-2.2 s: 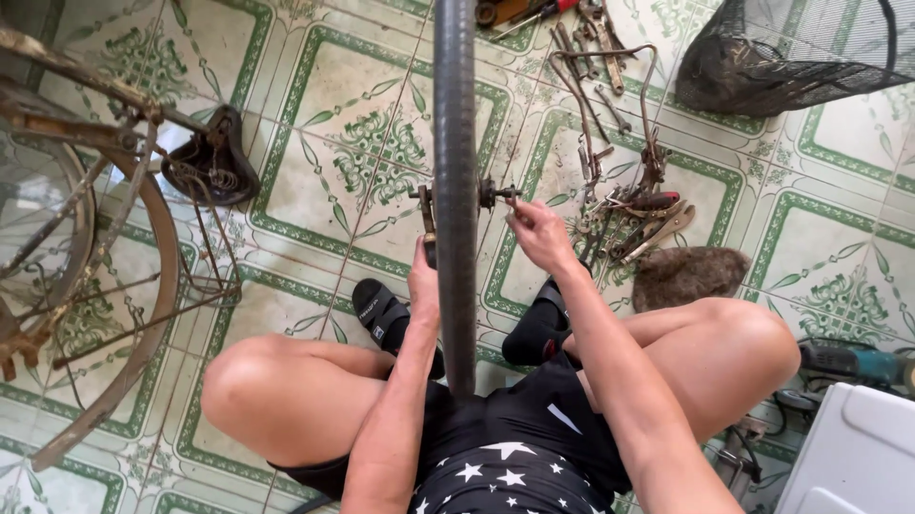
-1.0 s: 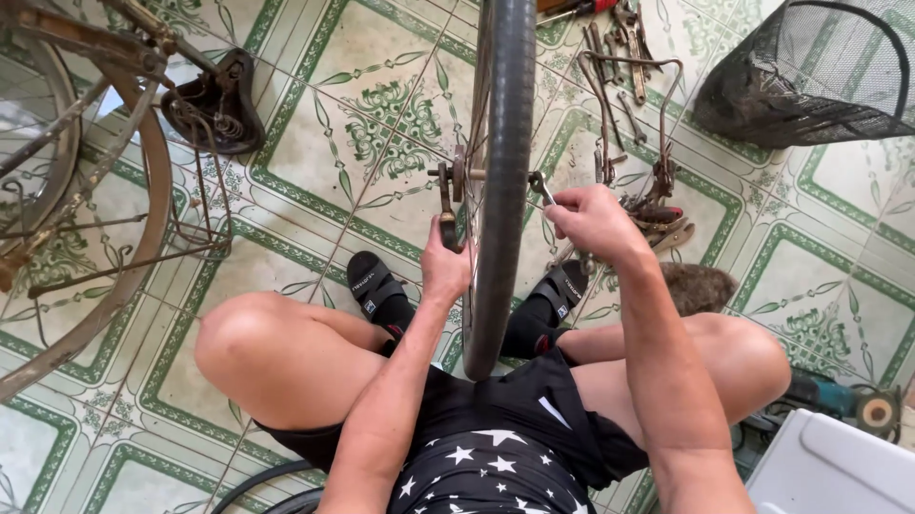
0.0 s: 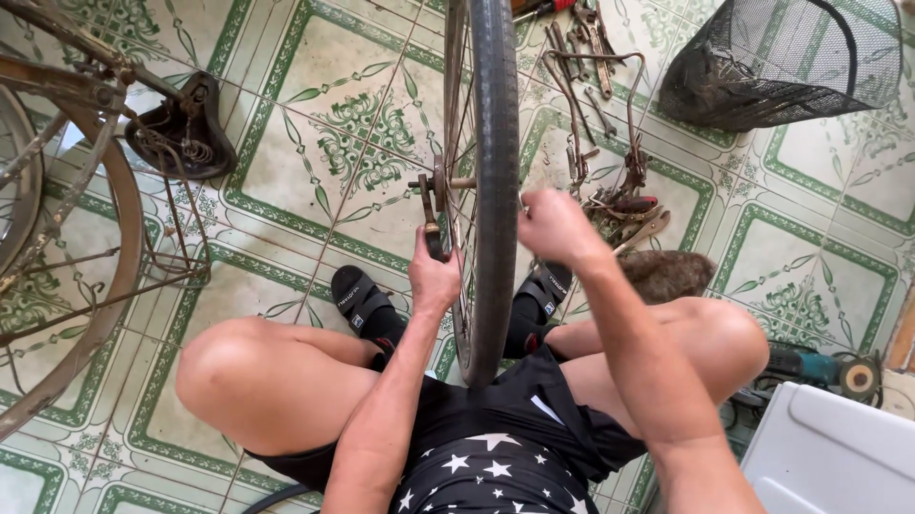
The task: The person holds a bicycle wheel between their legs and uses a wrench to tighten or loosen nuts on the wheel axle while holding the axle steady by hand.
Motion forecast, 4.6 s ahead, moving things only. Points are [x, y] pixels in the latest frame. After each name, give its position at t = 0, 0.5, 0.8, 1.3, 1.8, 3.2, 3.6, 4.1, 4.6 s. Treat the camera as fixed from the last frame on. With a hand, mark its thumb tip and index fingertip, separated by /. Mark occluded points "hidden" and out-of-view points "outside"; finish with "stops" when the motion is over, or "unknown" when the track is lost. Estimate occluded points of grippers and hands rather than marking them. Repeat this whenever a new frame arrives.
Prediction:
bicycle wheel with black tire: [488, 183] [465, 186] [446, 187] [434, 198] [421, 192] [463, 201] [460, 211] [438, 204] [437, 201]
small metal spanner: [525, 213] [508, 209] [512, 181] [510, 160] [521, 223] [508, 224] [517, 181] [507, 242] [514, 247]
adjustable wrench with black handle: [430, 221] [427, 223] [428, 235] [430, 253] [419, 241] [426, 241] [431, 247] [421, 243] [411, 239]
left hand: [457, 244]/[437, 229] [457, 247]/[432, 229] [451, 257]/[444, 240] [431, 264]/[432, 258] [419, 260]/[429, 260] [456, 258]/[429, 243] [459, 275]/[430, 254] [424, 253]/[437, 253] [444, 263]/[419, 243]
right hand: [515, 211]/[521, 213] [498, 222]/[499, 206] [512, 192]/[504, 171] [513, 180]/[503, 161] [518, 221]/[520, 219] [501, 229]/[498, 212] [518, 179]/[510, 168] [503, 242]/[498, 235] [509, 251]/[508, 248]

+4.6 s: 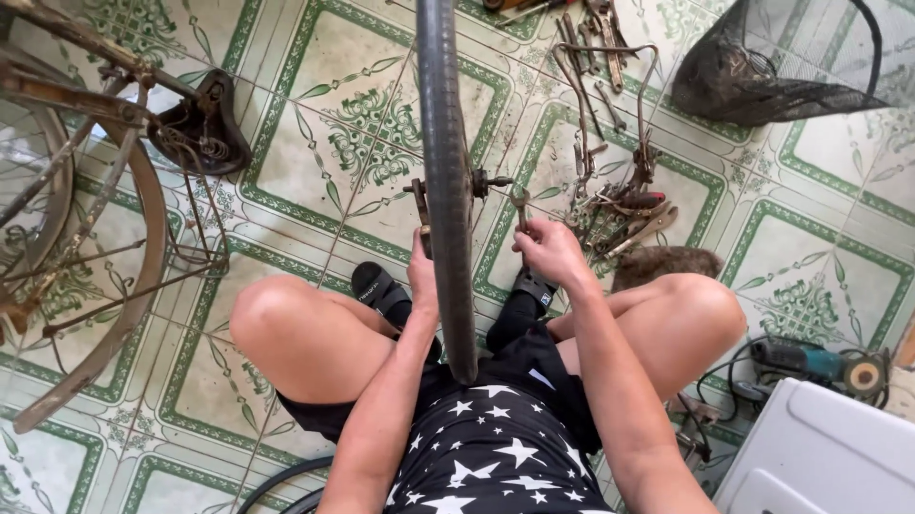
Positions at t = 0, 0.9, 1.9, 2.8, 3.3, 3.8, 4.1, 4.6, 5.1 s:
bicycle wheel with black tire: [449, 186] [444, 194] [443, 204] [442, 189] [445, 187] [448, 187] [446, 184] [449, 188] [462, 189]
small metal spanner: [523, 231] [512, 206] [547, 233] [527, 224] [523, 204] [544, 168] [559, 218] [534, 230] [528, 232]
adjustable wrench with black handle: [423, 221] hidden hidden [441, 240] [443, 236] [447, 230] [446, 231] [440, 223] [433, 215]
left hand: [454, 246]/[431, 226] [424, 263]/[440, 255] [433, 262]/[434, 274] [447, 262]/[452, 255] [452, 257]/[452, 243] [461, 267]/[465, 252] [446, 263]/[456, 251] [453, 253]/[452, 258] [457, 243]/[452, 232]
right hand: [518, 235]/[518, 232] [507, 211]/[505, 207] [537, 239]/[537, 238] [523, 232]/[524, 215] [521, 205]/[521, 202] [550, 167]/[544, 166] [556, 229]/[554, 222] [527, 227]/[534, 231] [520, 220]/[518, 228]

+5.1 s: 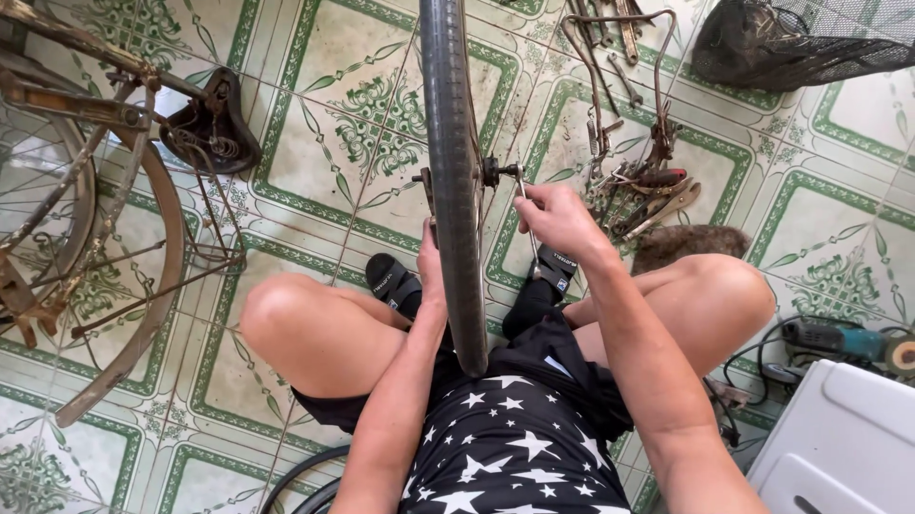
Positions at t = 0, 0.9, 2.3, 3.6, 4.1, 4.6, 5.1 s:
bicycle wheel with black tire: [456, 174] [447, 177] [440, 174] [446, 177] [501, 155] [492, 157] [450, 181]
small metal spanner: [526, 214] [525, 153] [514, 181] [515, 210] [549, 190] [543, 189] [538, 188]
adjustable wrench with black handle: [429, 203] hidden hidden [423, 216] [459, 210] [450, 213] [427, 220]
left hand: [456, 230]/[449, 219] [433, 225]/[447, 219] [450, 246]/[447, 252] [459, 236]/[430, 219] [480, 232]/[447, 213] [472, 236]/[446, 216] [453, 236]/[437, 227]
right hand: [517, 202]/[516, 210] [530, 155]/[526, 138] [511, 189]/[513, 183] [504, 198]/[508, 211] [527, 188]/[527, 191] [528, 155]/[521, 147] [532, 182]/[531, 182]

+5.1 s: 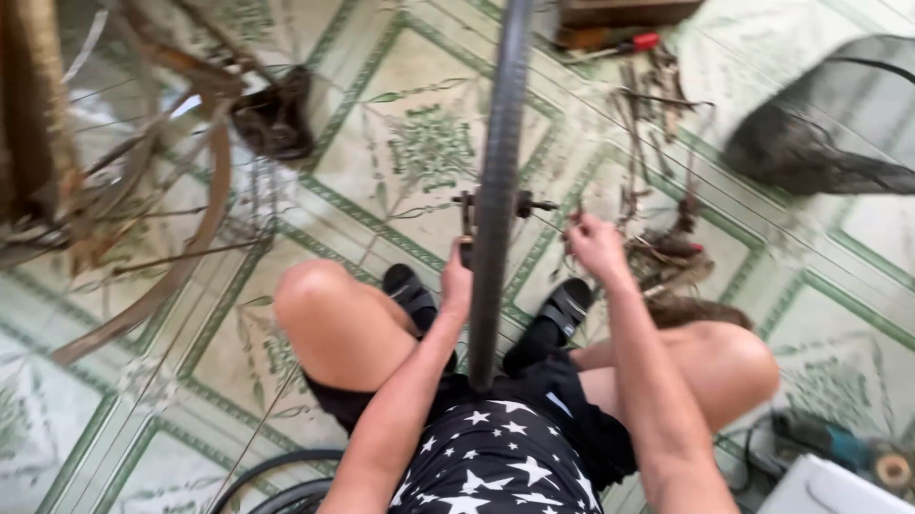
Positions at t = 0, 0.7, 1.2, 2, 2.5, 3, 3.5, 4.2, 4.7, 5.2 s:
bicycle wheel with black tire: [497, 203] [496, 196] [525, 202] [501, 206] [520, 208] [525, 209] [512, 205] [505, 208] [520, 209] [523, 210]
small metal spanner: [575, 231] [558, 240] [569, 225] [596, 208] [575, 253] [572, 254] [568, 230] [583, 227] [576, 257] [571, 261]
left hand: [487, 254]/[473, 242] [497, 255]/[478, 238] [503, 258]/[485, 239] [486, 251]/[492, 251] [508, 262]/[488, 245] [509, 261]/[486, 243] [503, 263]/[483, 237] [492, 264]/[482, 248] [505, 260]/[484, 246] [506, 260]/[487, 249]
right hand: [571, 225]/[569, 225] [549, 224]/[550, 240] [562, 229]/[566, 226] [594, 214]/[592, 207] [570, 245]/[571, 253] [567, 240]/[566, 251] [566, 233]/[568, 233] [579, 227]/[580, 219] [569, 248]/[570, 257] [565, 238]/[568, 252]

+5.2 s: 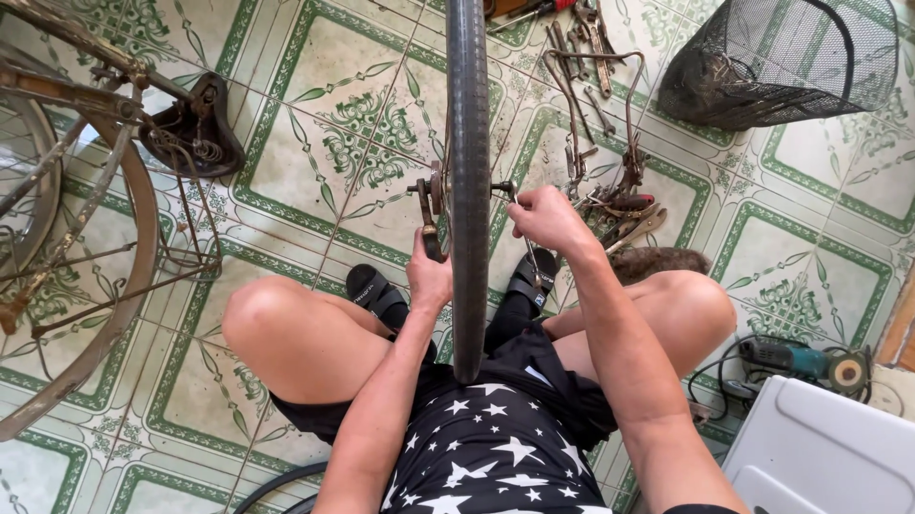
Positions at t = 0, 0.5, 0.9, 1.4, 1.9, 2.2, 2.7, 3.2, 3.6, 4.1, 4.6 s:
bicycle wheel with black tire: [466, 187] [455, 192] [441, 186] [433, 188] [453, 188] [452, 189] [455, 192] [451, 193] [454, 189] stops
small metal spanner: [522, 228] [512, 208] [516, 156] [517, 227] [518, 229] [517, 234] [506, 210] [522, 176] [529, 233] [528, 234] [513, 207]
left hand: [459, 241]/[439, 234] [455, 247]/[435, 228] [439, 247]/[440, 239] [426, 237]/[434, 236] [456, 247]/[433, 232] [457, 246]/[435, 231] [453, 248]/[434, 232] [451, 250]/[430, 232] [459, 249]/[435, 230] stops
right hand: [511, 207]/[517, 220] [509, 216]/[511, 212] [514, 181]/[503, 162] [513, 218]/[515, 225] [510, 210]/[514, 222] [506, 213]/[510, 223] [502, 208]/[509, 208] [526, 176]/[519, 160] [523, 223]/[525, 230] [517, 211]/[522, 224] [509, 212]/[513, 209]

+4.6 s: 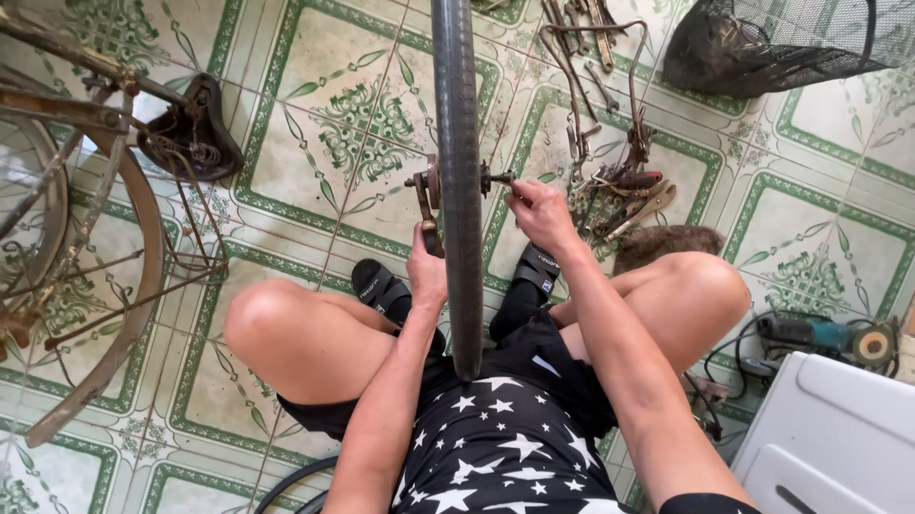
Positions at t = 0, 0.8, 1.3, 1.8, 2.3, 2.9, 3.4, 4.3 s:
bicycle wheel with black tire: [457, 178] [435, 180] [428, 172] [453, 179] [473, 177] [470, 178] [441, 183] [445, 188]
small metal spanner: [512, 196] [507, 151] [526, 199] [532, 218] [531, 221] [516, 184] [501, 166] [534, 226]
left hand: [460, 236]/[438, 227] [440, 237]/[442, 239] [430, 237]/[437, 237] [460, 238]/[436, 224] [459, 237]/[439, 221] [456, 239]/[431, 220] [418, 229]/[435, 234] [440, 243]/[438, 231]
right hand: [509, 201]/[513, 198] [506, 168]/[497, 150] [522, 196]/[526, 202] [517, 201]/[524, 210] [519, 201]/[523, 221] [505, 190]/[502, 172] [504, 179]/[493, 157] [520, 218]/[526, 222]

